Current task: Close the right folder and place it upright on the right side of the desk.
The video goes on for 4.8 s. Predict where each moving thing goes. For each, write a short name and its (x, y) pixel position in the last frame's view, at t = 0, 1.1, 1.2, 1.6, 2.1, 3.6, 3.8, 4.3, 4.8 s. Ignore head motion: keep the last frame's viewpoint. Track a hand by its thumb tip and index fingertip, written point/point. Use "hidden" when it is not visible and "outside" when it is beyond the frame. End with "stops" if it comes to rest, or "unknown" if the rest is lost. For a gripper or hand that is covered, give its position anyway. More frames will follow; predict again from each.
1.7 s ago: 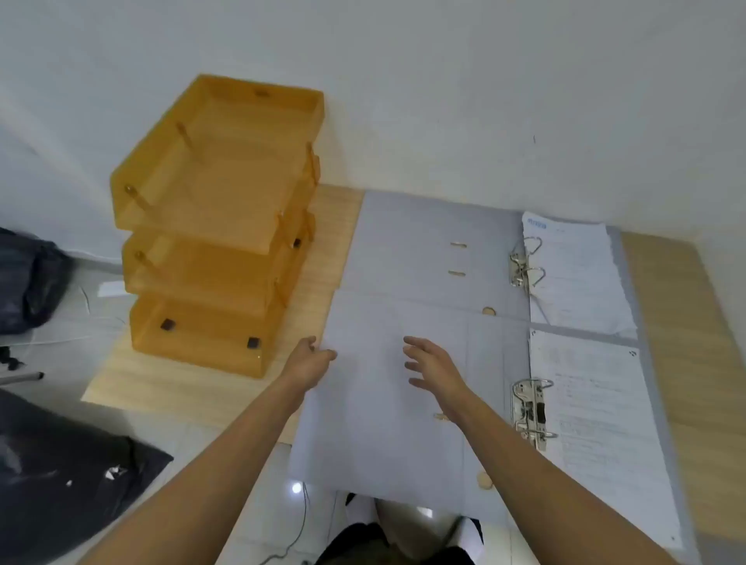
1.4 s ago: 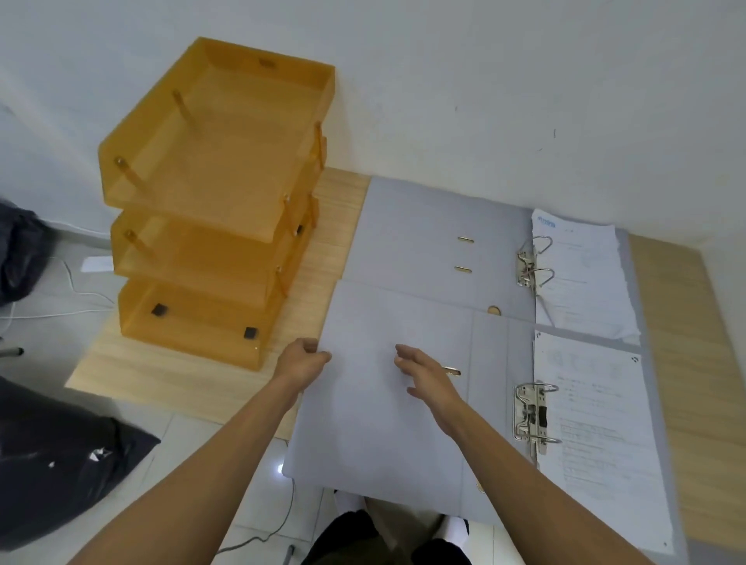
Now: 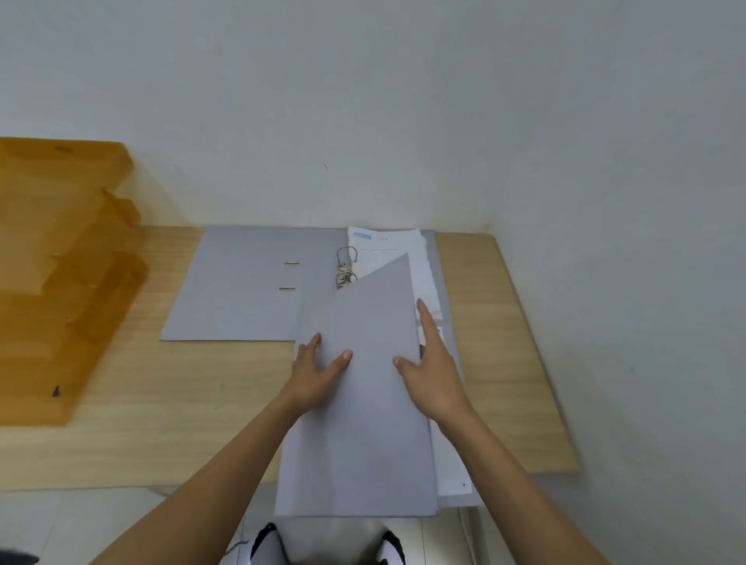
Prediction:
grey lever arch folder: (367, 402) (392, 411) (391, 410) (400, 408) (474, 348) (541, 241) (537, 235) (530, 234) (538, 239)
left hand: (349, 350)/(318, 334) (362, 414)/(333, 396) (358, 397)/(343, 395) (370, 343)/(395, 361) (495, 337)/(507, 322) (569, 268)/(536, 217) (564, 262)/(533, 216) (540, 275)/(522, 233) (492, 269)/(481, 239)
right hand: (399, 359)/(418, 300) (408, 421)/(422, 390) (406, 418)/(418, 394) (430, 391)/(436, 381) (506, 313)/(504, 300) (569, 263)/(564, 261) (564, 261)/(561, 261) (564, 262)/(564, 259) (507, 266)/(504, 261)

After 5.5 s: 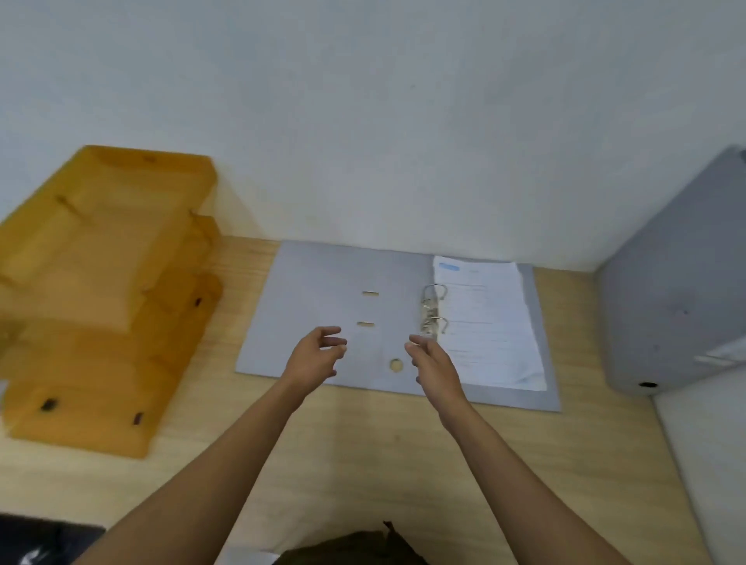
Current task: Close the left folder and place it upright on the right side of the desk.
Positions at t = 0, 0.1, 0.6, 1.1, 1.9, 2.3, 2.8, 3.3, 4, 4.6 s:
grey lever arch folder: (402, 320) (402, 320) (402, 320) (403, 320) (454, 307) (466, 315) (468, 345) (466, 350) (523, 311) (583, 312)
left hand: (342, 348)/(338, 333) (311, 349)/(307, 335) (254, 357)/(242, 347) (271, 306)/(279, 297) (428, 297)/(416, 280) (445, 330)/(414, 311) (457, 361)/(415, 336) (453, 335)/(436, 346) (585, 316)/(578, 325) (634, 390)/(604, 316)
right hand: (409, 343)/(406, 337) (382, 343)/(381, 337) (323, 356)/(331, 348) (302, 313)/(301, 306) (444, 296)/(438, 287) (528, 349)/(521, 322) (540, 396)/(553, 351) (495, 383)/(506, 358) (605, 313)/(588, 294) (631, 375)/(653, 328)

